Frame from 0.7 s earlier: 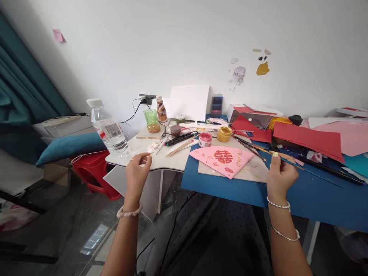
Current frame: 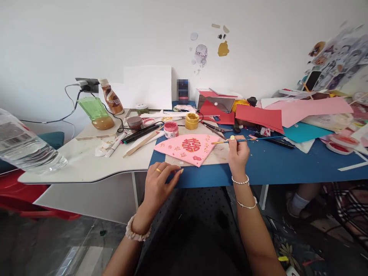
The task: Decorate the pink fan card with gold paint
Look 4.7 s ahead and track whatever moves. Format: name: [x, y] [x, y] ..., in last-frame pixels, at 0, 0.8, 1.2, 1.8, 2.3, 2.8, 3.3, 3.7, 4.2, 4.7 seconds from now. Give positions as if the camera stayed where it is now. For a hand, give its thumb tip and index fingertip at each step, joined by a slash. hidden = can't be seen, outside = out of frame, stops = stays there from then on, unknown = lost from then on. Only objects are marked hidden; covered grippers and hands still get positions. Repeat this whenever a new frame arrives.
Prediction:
thin blue paintbrush: [246, 140] [248, 141] [247, 141] [246, 141] [244, 141] [206, 99] [199, 104] [198, 105] [198, 106] [212, 103]
left hand: [179, 171]/[179, 170] [106, 154]/[102, 153] unknown
right hand: [233, 139]/[230, 143] [237, 138]/[232, 141] [236, 138]/[232, 142] [233, 138]/[231, 143] [230, 139]/[227, 142] [198, 105]/[198, 109] [194, 108]/[194, 111] [193, 108]/[194, 111] [193, 109]/[193, 112] [200, 103]/[207, 116]

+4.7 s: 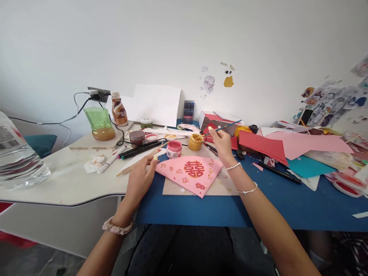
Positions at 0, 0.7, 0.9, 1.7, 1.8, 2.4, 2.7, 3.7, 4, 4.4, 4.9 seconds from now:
thin blue paintbrush: [221, 128] [210, 145] [206, 147] [206, 150] [207, 150] [204, 152] [202, 153] stops
left hand: [156, 159]/[158, 161] [173, 179]/[168, 160] stops
right hand: [209, 127]/[215, 140] [198, 148]/[198, 150] [194, 151]/[195, 155] [192, 153]/[197, 156] [193, 152]/[198, 156] [190, 156]/[194, 160] stops

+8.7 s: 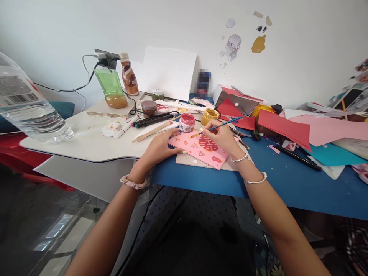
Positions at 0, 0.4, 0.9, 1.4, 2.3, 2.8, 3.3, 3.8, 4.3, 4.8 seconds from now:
thin blue paintbrush: [218, 126] [217, 127] [217, 126] [218, 126] [235, 107] [230, 111] stops
right hand: [203, 130]/[207, 134] [204, 129]/[206, 134] [203, 129]/[205, 134] [205, 129]/[207, 133] [226, 107]/[222, 107] [222, 111]/[221, 113] stops

